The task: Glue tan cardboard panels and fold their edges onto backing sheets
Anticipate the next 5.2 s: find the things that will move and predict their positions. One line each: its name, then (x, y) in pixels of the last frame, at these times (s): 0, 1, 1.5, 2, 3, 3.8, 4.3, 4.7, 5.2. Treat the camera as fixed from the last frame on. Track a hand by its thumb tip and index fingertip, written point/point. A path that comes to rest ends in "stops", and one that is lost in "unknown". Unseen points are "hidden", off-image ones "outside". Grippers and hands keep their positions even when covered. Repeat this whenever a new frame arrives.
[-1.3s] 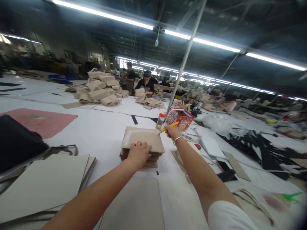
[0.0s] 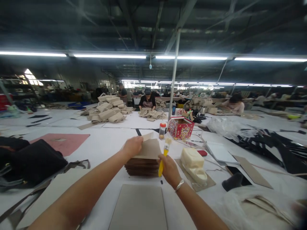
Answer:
yellow-handled glue brush: (163, 160) (173, 220) (166, 211) (166, 209) (163, 207) (169, 205) (156, 184) (146, 184) (193, 194)
tan cardboard panel: (145, 137) (136, 217) (135, 212) (136, 209) (135, 209) (135, 212) (137, 215) stops
left hand: (139, 144)/(141, 143) (111, 217)/(109, 228) (112, 212)/(106, 225) (115, 211)/(108, 223) (112, 216)/(105, 223) (113, 219)/(103, 222) (141, 229)/(144, 210) stops
right hand: (160, 160)/(158, 157) (164, 222)/(168, 220) (157, 213)/(162, 211) (159, 210)/(162, 207) (156, 212)/(160, 207) (158, 212)/(165, 205) (152, 179)/(151, 183) (141, 182)/(143, 187) (186, 190)/(184, 188)

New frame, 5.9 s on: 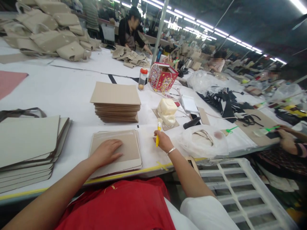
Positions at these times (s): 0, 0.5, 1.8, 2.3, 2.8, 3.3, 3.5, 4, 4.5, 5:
yellow-handled glue brush: (158, 134) (157, 140) (136, 131) (133, 126) (133, 126) (146, 127) (123, 133) (139, 137) (160, 143) (184, 135)
light grey backing sheet: (26, 139) (26, 139) (26, 139) (26, 139) (26, 139) (26, 139) (26, 139) (33, 138) (42, 137) (113, 150)
left hand: (121, 153)/(122, 144) (126, 152)/(128, 146) (96, 140)/(96, 145) (92, 138)/(93, 142) (94, 137)/(93, 142) (93, 135)/(89, 131) (111, 146)/(108, 133) unknown
right hand: (155, 138)/(154, 134) (155, 142)/(153, 140) (130, 133)/(133, 130) (126, 130)/(129, 126) (127, 129)/(130, 125) (134, 129)/(137, 124) (126, 138)/(124, 133) unknown

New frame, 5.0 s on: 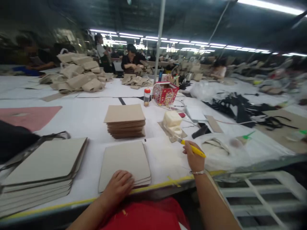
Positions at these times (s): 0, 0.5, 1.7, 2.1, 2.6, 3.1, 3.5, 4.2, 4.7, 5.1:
yellow-handled glue brush: (189, 145) (183, 126) (140, 99) (116, 101) (144, 96) (153, 107) (157, 108) (141, 112) (144, 126) (155, 153)
tan cardboard panel: (125, 113) (125, 113) (125, 113) (125, 113) (125, 113) (125, 113) (127, 113) (96, 73) (105, 115) (123, 151)
left hand: (131, 187)/(135, 178) (130, 187)/(134, 174) (131, 121)/(132, 119) (130, 121)/(132, 118) (132, 120)/(132, 120) (130, 120)/(129, 116) (130, 120)/(127, 117) (86, 81)/(86, 81) (92, 129)/(87, 123) (95, 159)/(97, 162)
right hand: (188, 142)/(186, 142) (179, 127)/(182, 129) (136, 97)/(140, 100) (112, 99)/(115, 102) (141, 96)/(142, 97) (147, 106)/(148, 110) (153, 104)/(152, 103) (137, 113)/(137, 112) (134, 123)/(140, 121) (147, 155)/(151, 151)

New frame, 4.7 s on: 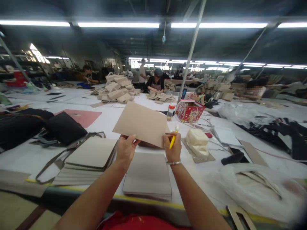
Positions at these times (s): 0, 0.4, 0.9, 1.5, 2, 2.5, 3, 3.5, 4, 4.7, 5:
yellow-handled glue brush: (174, 139) (179, 168) (171, 169) (169, 167) (170, 167) (167, 166) (167, 167) (186, 157) (143, 147) (186, 170) (182, 172)
tan cardboard panel: (142, 124) (149, 158) (146, 167) (144, 165) (146, 164) (144, 165) (143, 165) (146, 165) stops
left hand: (136, 133)/(131, 128) (127, 159)/(127, 163) (128, 166)/(125, 173) (129, 166)/(125, 173) (130, 167)/(125, 173) (128, 168)/(124, 172) (128, 169)/(124, 174) (139, 164)/(139, 160) (146, 172)/(147, 166) (151, 175)/(157, 171) (153, 176)/(157, 172)
right hand: (164, 135)/(169, 134) (171, 168)/(175, 165) (164, 168)/(167, 167) (164, 168)/(166, 166) (164, 168)/(165, 166) (162, 169)/(164, 165) (163, 170)/(164, 166) (180, 153)/(180, 149) (138, 146)/(139, 149) (180, 170)/(180, 168) (180, 175)/(179, 172)

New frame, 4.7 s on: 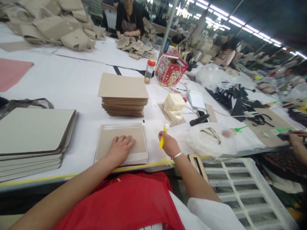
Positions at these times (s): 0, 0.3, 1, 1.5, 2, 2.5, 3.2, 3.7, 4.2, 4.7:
yellow-handled glue brush: (164, 136) (159, 138) (150, 140) (141, 123) (140, 122) (141, 122) (140, 128) (146, 132) (151, 136) (157, 140)
light grey backing sheet: (34, 130) (34, 130) (34, 130) (34, 130) (34, 130) (34, 130) (34, 130) (35, 129) (16, 139) (120, 140)
thin white strip: hidden hidden (131, 141) (120, 126) (119, 126) (120, 125) (124, 125) (124, 125) (124, 125) hidden
left hand: (127, 146)/(134, 141) (130, 148)/(134, 142) (123, 135)/(121, 136) (104, 128)/(102, 134) (103, 126)/(101, 130) (103, 125)/(101, 130) (113, 134)/(112, 125) (49, 151)/(43, 134) (33, 153)/(43, 143) (131, 162)/(136, 156)
right hand: (158, 138)/(158, 135) (157, 140)/(156, 138) (142, 146)/(145, 139) (135, 125)/(138, 121) (134, 124)/(137, 121) (134, 124)/(137, 120) (137, 129)/(136, 124) unknown

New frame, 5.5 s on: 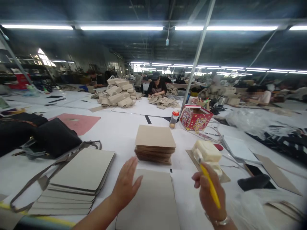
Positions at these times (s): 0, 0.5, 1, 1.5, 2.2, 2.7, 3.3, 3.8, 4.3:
yellow-handled glue brush: (207, 179) (149, 131) (169, 124) (181, 151) (180, 174) (184, 210) (178, 201) stops
tan cardboard panel: (155, 136) (155, 136) (155, 136) (154, 137) (143, 148) (147, 199) (146, 196) stops
left hand: (139, 178)/(138, 162) (160, 152)/(160, 143) (159, 150)/(160, 144) (158, 148)/(156, 145) (144, 165)/(138, 157) (123, 196)/(121, 203) (124, 191)/(120, 199) (126, 190)/(121, 200) (127, 191)/(121, 199)
right hand: (200, 176)/(198, 165) (146, 128)/(147, 131) (166, 122)/(166, 125) (177, 151)/(173, 148) (172, 168)/(175, 166) (175, 207)/(179, 205) (169, 200)/(173, 199) stops

